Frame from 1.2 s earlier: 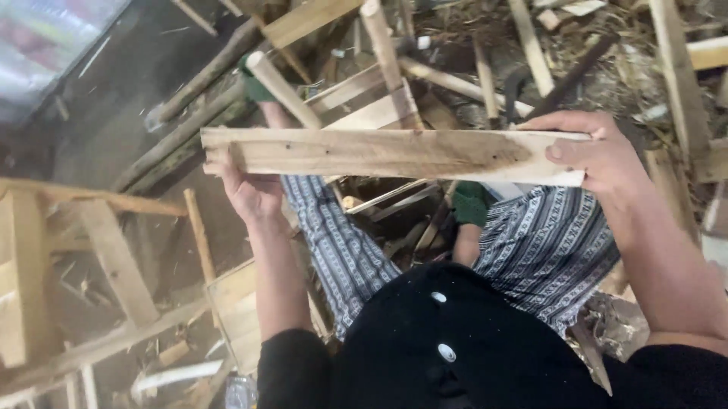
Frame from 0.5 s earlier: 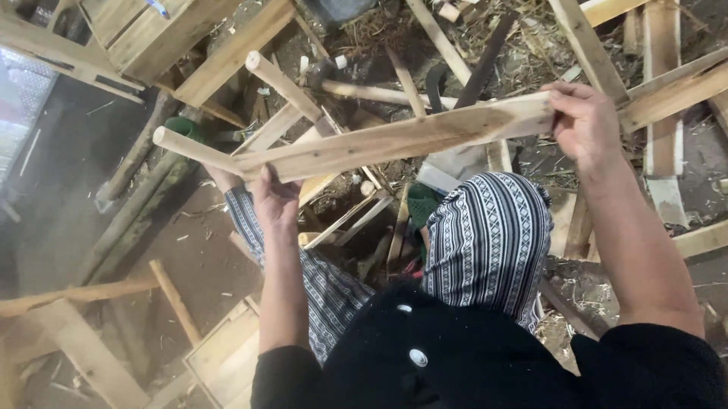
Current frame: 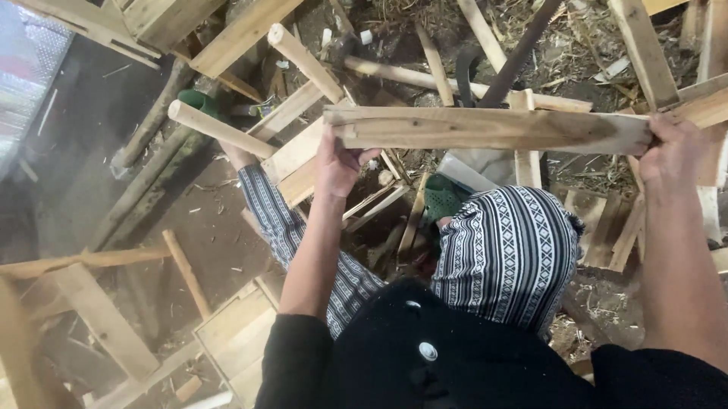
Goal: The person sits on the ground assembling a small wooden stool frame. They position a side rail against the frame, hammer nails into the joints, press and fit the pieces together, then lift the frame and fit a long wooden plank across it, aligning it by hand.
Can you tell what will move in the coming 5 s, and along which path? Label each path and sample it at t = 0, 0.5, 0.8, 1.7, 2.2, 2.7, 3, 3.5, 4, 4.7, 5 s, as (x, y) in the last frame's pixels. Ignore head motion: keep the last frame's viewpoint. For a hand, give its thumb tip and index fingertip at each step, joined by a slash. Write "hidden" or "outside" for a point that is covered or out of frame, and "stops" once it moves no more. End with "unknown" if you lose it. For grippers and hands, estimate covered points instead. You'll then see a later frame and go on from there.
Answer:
long wooden plank: (489, 130) (511, 136) (516, 145) (525, 150) (487, 126) (455, 128) (448, 130) (435, 126) (413, 111) (305, 190) (306, 195)
left hand: (328, 125)/(349, 111) (347, 129)/(373, 117) (361, 131)/(381, 122) (386, 141)/(391, 153) (340, 112)/(353, 104) (301, 127)/(311, 121) (302, 133)/(304, 134) (300, 125)/(312, 111) (268, 135)/(276, 123) (240, 225)/(243, 218) (248, 229)/(251, 225)
right hand: (660, 117)/(666, 114) (677, 135)/(683, 127) (679, 151)/(681, 148) (687, 159)/(689, 154) (657, 133)/(655, 127) (623, 126)/(627, 123) (615, 129)/(616, 124) (602, 129)/(599, 122) (597, 89)/(600, 74) (400, 128)/(402, 106) (396, 138)/(399, 113)

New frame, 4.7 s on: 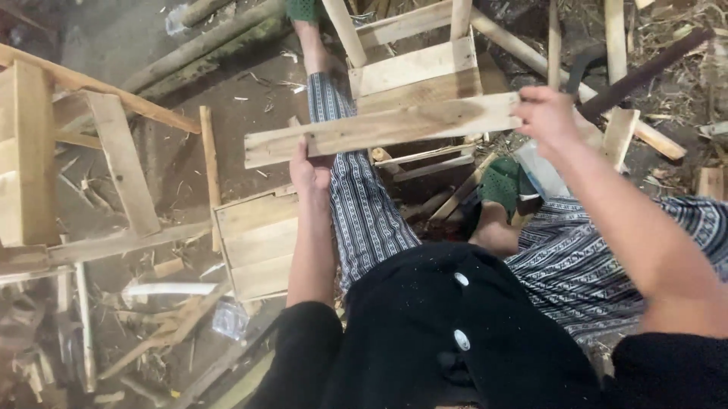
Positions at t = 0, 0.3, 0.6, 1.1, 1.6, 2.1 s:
long wooden plank: (384, 128) (374, 136) (371, 138) (368, 141) (373, 139) (376, 136)
left hand: (301, 136)/(303, 131) (301, 145)/(302, 143) (308, 147)/(308, 146) (325, 147)/(319, 145) (342, 146)/(334, 144) (359, 140)/(352, 140)
right hand: (514, 106)/(524, 85) (493, 117)/(505, 94) (486, 118)/(495, 96) (483, 120)/(489, 100) (482, 120)/(487, 103) (483, 114)/(487, 100)

